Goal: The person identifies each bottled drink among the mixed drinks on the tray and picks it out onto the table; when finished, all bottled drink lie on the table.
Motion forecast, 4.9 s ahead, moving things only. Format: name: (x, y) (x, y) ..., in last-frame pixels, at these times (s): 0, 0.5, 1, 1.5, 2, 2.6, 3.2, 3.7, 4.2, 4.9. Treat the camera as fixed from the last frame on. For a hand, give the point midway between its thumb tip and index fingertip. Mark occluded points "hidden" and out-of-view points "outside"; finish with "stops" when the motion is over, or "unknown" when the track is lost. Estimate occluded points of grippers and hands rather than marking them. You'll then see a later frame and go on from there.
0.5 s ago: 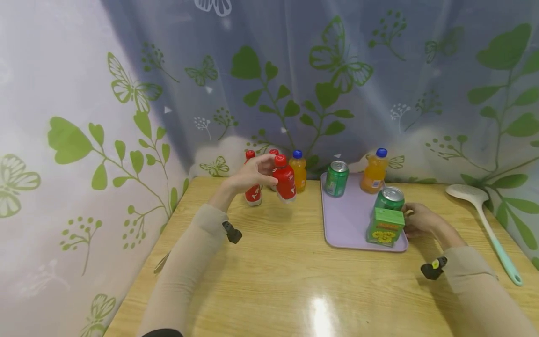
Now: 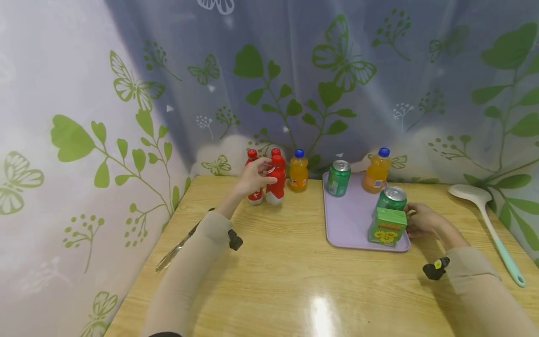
left hand: (275, 170) (277, 175) (275, 177) (278, 166) (324, 152) (353, 154) (371, 158) (377, 163) (376, 164) (369, 164)

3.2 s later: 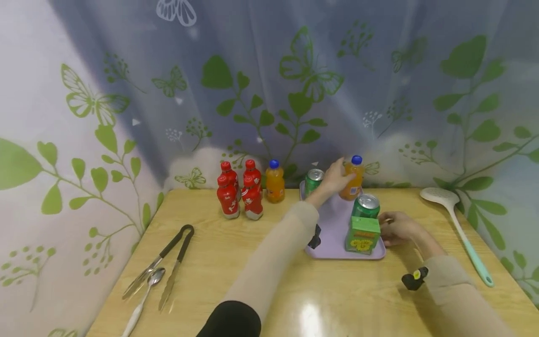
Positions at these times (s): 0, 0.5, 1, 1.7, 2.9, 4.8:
orange juice bottle with blue cap: (352, 179) (352, 179) (352, 182) (344, 184) (319, 197) (282, 199)
left hand: (345, 165) (351, 169) (351, 170) (343, 171) (315, 182) (280, 185)

